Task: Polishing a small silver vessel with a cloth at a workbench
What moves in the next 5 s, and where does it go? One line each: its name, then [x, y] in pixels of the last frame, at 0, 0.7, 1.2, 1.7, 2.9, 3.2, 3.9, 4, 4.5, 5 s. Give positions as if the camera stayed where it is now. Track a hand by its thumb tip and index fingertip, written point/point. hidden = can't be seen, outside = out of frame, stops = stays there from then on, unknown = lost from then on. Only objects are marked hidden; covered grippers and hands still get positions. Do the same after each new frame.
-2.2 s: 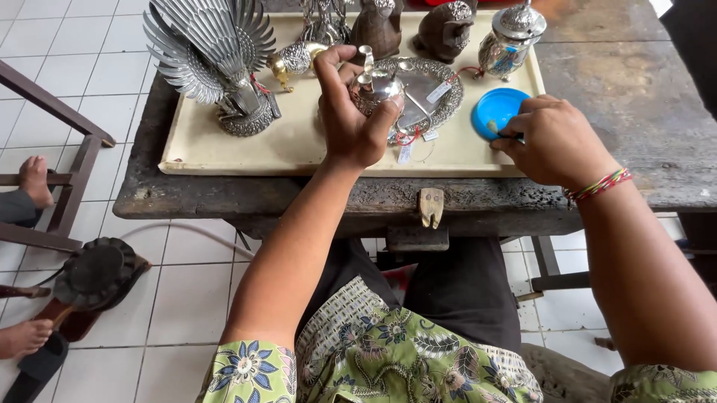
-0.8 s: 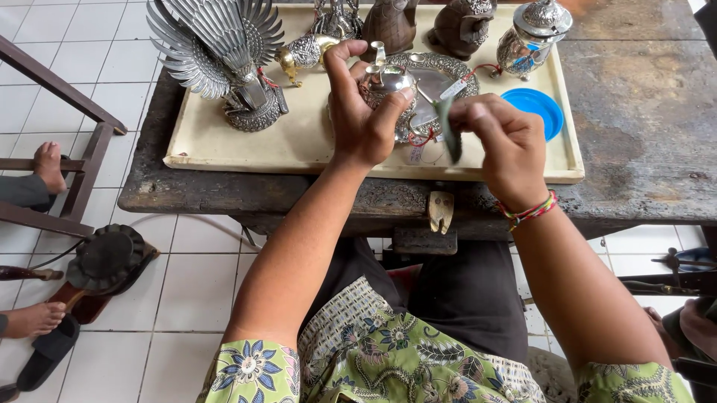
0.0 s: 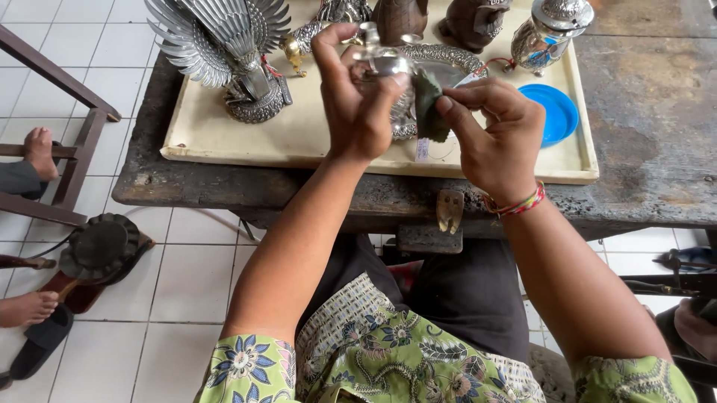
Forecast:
small embossed silver teapot: [382, 74] [371, 73] [380, 80] [381, 77] [383, 76] [393, 83] [379, 98] [382, 93] [381, 105] [379, 93]
green polishing cloth: [429, 105] [433, 107] [446, 106] [402, 112] [524, 89] [520, 71] [387, 100] [392, 104] [410, 103] [403, 92]
left hand: [395, 81]/[359, 36] [371, 72]/[341, 33] [366, 66]/[352, 36] [360, 51]/[369, 58] [369, 37]/[389, 46] [381, 58]/[388, 54] [371, 63]/[382, 64] [373, 69]/[387, 50] [368, 100]/[382, 75] [359, 83]/[377, 68]
right hand: [442, 99]/[446, 95] [442, 106]/[447, 111] [454, 107]/[437, 97] [397, 108]/[398, 107] [523, 81]/[515, 63] [530, 80]/[527, 75] [399, 136]/[402, 90] [393, 173]/[405, 97] [399, 172]/[427, 90] [391, 155]/[420, 76]

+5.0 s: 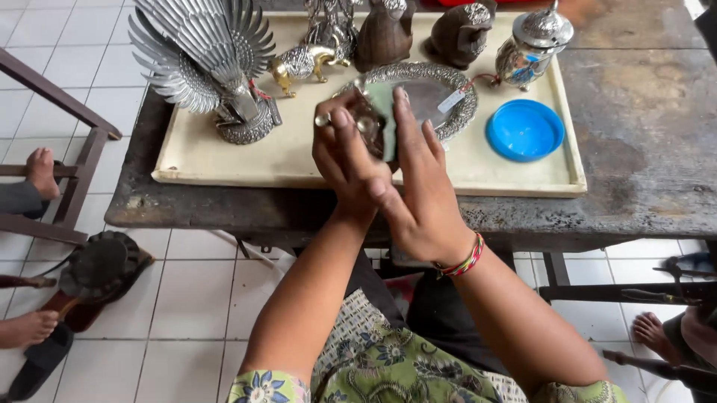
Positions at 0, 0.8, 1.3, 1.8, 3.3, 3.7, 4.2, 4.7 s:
small embossed silver teapot: [362, 121] [369, 123] [366, 111] [374, 119] [374, 115] [368, 116] [372, 111] [354, 107]
green polishing cloth: [384, 121] [383, 107] [381, 134] [390, 149] [393, 148] [383, 142] [382, 137] [371, 120]
left hand: [340, 114]/[359, 96] [353, 112]/[367, 97] [366, 116]/[340, 110] [342, 109]/[356, 97] [341, 109]/[359, 96] [338, 106]/[362, 94] [341, 98]/[359, 88] [371, 106]/[336, 93]
right hand: [374, 183]/[400, 105] [370, 165]/[389, 90] [370, 207]/[387, 133] [373, 207]/[402, 137] [379, 187]/[404, 123] [364, 196]/[391, 122] [351, 203]/[385, 129] [348, 188]/[376, 108]

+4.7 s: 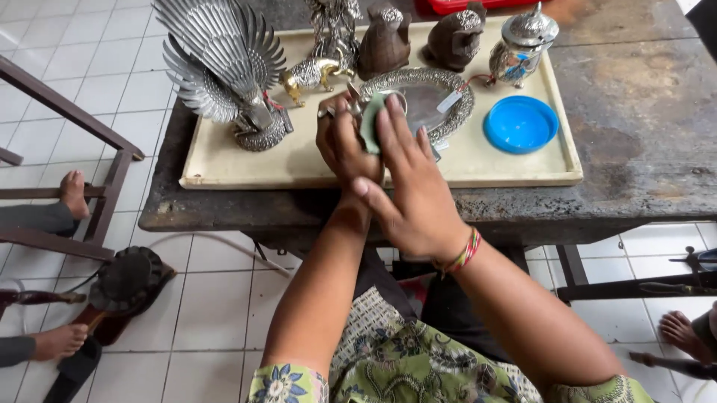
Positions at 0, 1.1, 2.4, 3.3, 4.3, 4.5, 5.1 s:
small embossed silver teapot: [358, 112] [365, 107] [366, 117] [358, 115] [360, 118] [353, 116] [375, 99]
green polishing cloth: [373, 121] [382, 111] [384, 137] [373, 113] [378, 144] [373, 136] [402, 103]
left hand: [374, 109]/[342, 100] [345, 103]/[359, 93] [331, 105]/[347, 101] [354, 110]/[366, 108] [317, 103]/[360, 93] [308, 105]/[356, 90] [406, 109]/[381, 80]
right hand: [355, 182]/[377, 110] [358, 194]/[380, 123] [358, 201]/[384, 135] [361, 154]/[377, 94] [370, 213]/[376, 149] [368, 200]/[372, 137] [438, 114]/[431, 71]

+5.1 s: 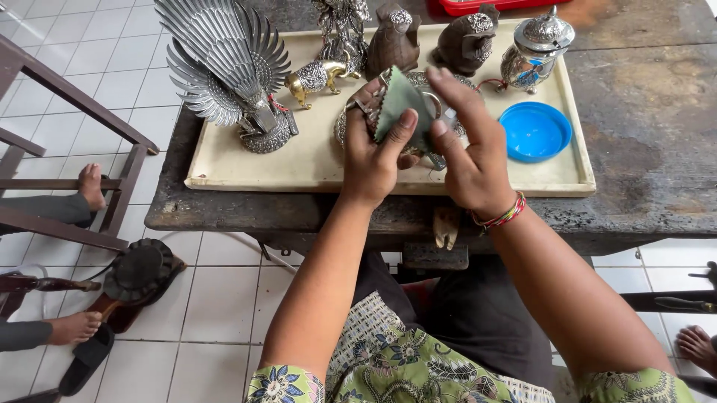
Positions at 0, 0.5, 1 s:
small embossed silver teapot: [376, 105] [394, 109] [424, 88]
green polishing cloth: [403, 110] [407, 102] [460, 107]
left hand: [407, 117]/[383, 86] [402, 97]/[369, 69] [459, 120]/[391, 64]
right hand: [438, 124]/[432, 79] [445, 109]/[455, 102] [477, 97]/[470, 95]

